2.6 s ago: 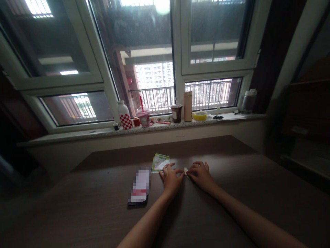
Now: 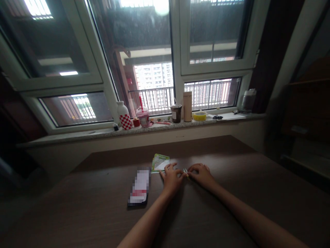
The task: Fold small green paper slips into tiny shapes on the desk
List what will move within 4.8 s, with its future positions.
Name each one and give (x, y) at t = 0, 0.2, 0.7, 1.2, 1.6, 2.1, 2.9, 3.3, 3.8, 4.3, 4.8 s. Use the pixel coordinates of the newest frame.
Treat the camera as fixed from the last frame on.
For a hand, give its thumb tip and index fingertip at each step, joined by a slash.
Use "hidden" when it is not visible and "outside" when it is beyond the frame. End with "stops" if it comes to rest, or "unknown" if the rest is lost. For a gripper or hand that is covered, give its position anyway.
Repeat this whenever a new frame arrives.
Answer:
right hand: (189, 173)/(188, 174) (188, 173)/(188, 172) (187, 174)/(187, 170) (188, 170)/(187, 167) (187, 170)/(187, 171) (189, 171)/(188, 173) (188, 169)/(188, 171) (188, 171)/(188, 171) (189, 173)/(187, 173) (189, 170)/(187, 169) (188, 173)/(187, 169)

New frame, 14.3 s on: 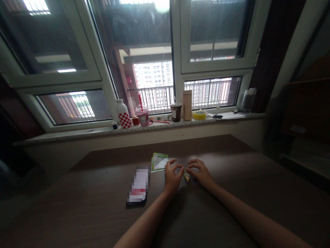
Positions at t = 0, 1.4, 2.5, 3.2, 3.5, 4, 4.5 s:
left hand: (183, 168)/(183, 169) (180, 167)/(181, 169) (181, 168)/(182, 168) (177, 165)/(179, 163) (182, 169)/(182, 172) stops

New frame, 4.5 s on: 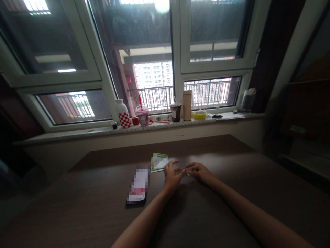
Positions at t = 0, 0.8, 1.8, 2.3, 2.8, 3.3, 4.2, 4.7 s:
right hand: (187, 172)/(187, 174) (186, 169)/(187, 171) (190, 175)/(191, 173) (191, 174)/(191, 170) (192, 174)/(192, 168) (192, 174)/(191, 168) (189, 172)/(189, 168) (189, 174)/(189, 172)

